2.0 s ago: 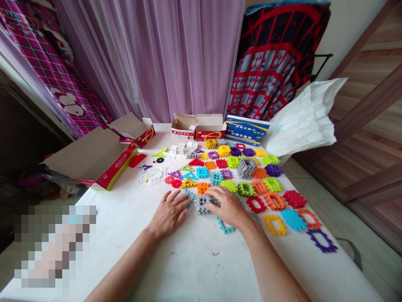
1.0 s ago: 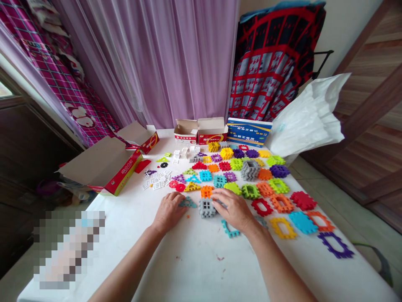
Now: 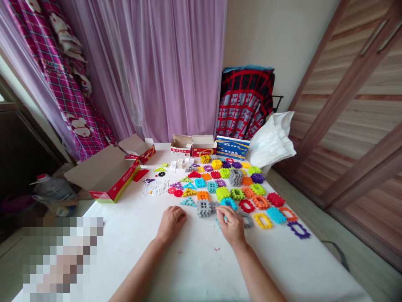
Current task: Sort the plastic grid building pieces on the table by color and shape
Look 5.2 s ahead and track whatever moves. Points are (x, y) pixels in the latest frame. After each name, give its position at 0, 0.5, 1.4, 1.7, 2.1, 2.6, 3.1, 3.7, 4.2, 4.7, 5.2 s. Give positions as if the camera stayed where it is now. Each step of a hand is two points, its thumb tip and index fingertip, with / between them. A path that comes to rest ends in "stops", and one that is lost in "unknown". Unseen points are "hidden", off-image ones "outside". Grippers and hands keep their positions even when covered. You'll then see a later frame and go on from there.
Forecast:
white square grid piece: hidden hidden hidden hidden (164, 181) (166, 180) (172, 169) (171, 171) (170, 171) (166, 169) (166, 169)
white square grid piece: hidden hidden hidden hidden hidden hidden hidden hidden (163, 187) (162, 186) (170, 179)
left hand: (187, 217)/(187, 218) (165, 214)/(168, 211) (134, 179)/(138, 185) (140, 182)/(144, 189) (126, 180)/(133, 184) (128, 180)/(135, 185) (130, 179)/(137, 184) stops
right hand: (221, 209)/(215, 209) (220, 211)/(217, 210) (219, 214)/(216, 212) (214, 197)/(211, 196) (176, 177)/(170, 177) (168, 184)/(168, 181) (173, 172)/(177, 171) (172, 175)/(176, 173) (171, 174)/(175, 172) (160, 187)/(158, 183) (172, 176)/(172, 181)

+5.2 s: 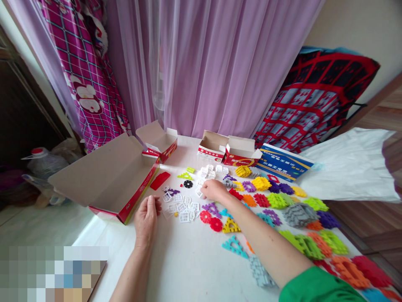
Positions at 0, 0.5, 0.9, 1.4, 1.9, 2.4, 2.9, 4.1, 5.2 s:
white square grid piece: (199, 192) (201, 196) (209, 183) (209, 183) hidden hidden hidden hidden hidden
white square grid piece: hidden hidden (187, 201) (188, 201) (197, 193) (201, 194) (208, 182) (208, 185) hidden
white square grid piece: hidden hidden hidden hidden hidden hidden (190, 207) (190, 208) (209, 181)
right hand: (203, 191)/(202, 197) (204, 199)/(202, 194) (211, 187)/(212, 184) (187, 200)/(189, 197) (197, 190)/(192, 192) (202, 196)/(204, 190) (210, 187)/(209, 182) (194, 205)/(184, 204) (210, 186)/(211, 181)

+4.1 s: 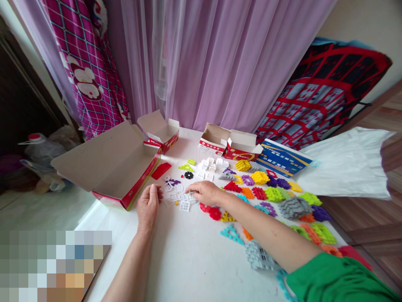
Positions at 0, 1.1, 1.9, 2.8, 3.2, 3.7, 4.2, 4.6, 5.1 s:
white square grid piece: (190, 197) (210, 173) (208, 175) (209, 179) stops
left hand: (156, 184)/(161, 188) (157, 184)/(162, 189) (157, 184)/(161, 189) (157, 184)/(161, 189) (153, 184)/(159, 188) (142, 185)/(150, 192) stops
right hand: (194, 195)/(185, 194) (210, 178)/(211, 173) (210, 181)/(211, 177) (195, 204)/(192, 198) (181, 195)/(180, 187) (167, 178)/(171, 177) (163, 179)/(161, 179) (158, 198)/(159, 192) (156, 203)/(160, 196)

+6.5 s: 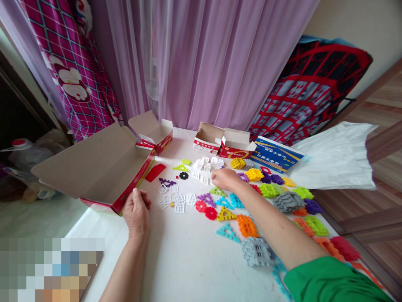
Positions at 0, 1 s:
right hand: (214, 181)/(211, 181) (196, 189)/(193, 184)

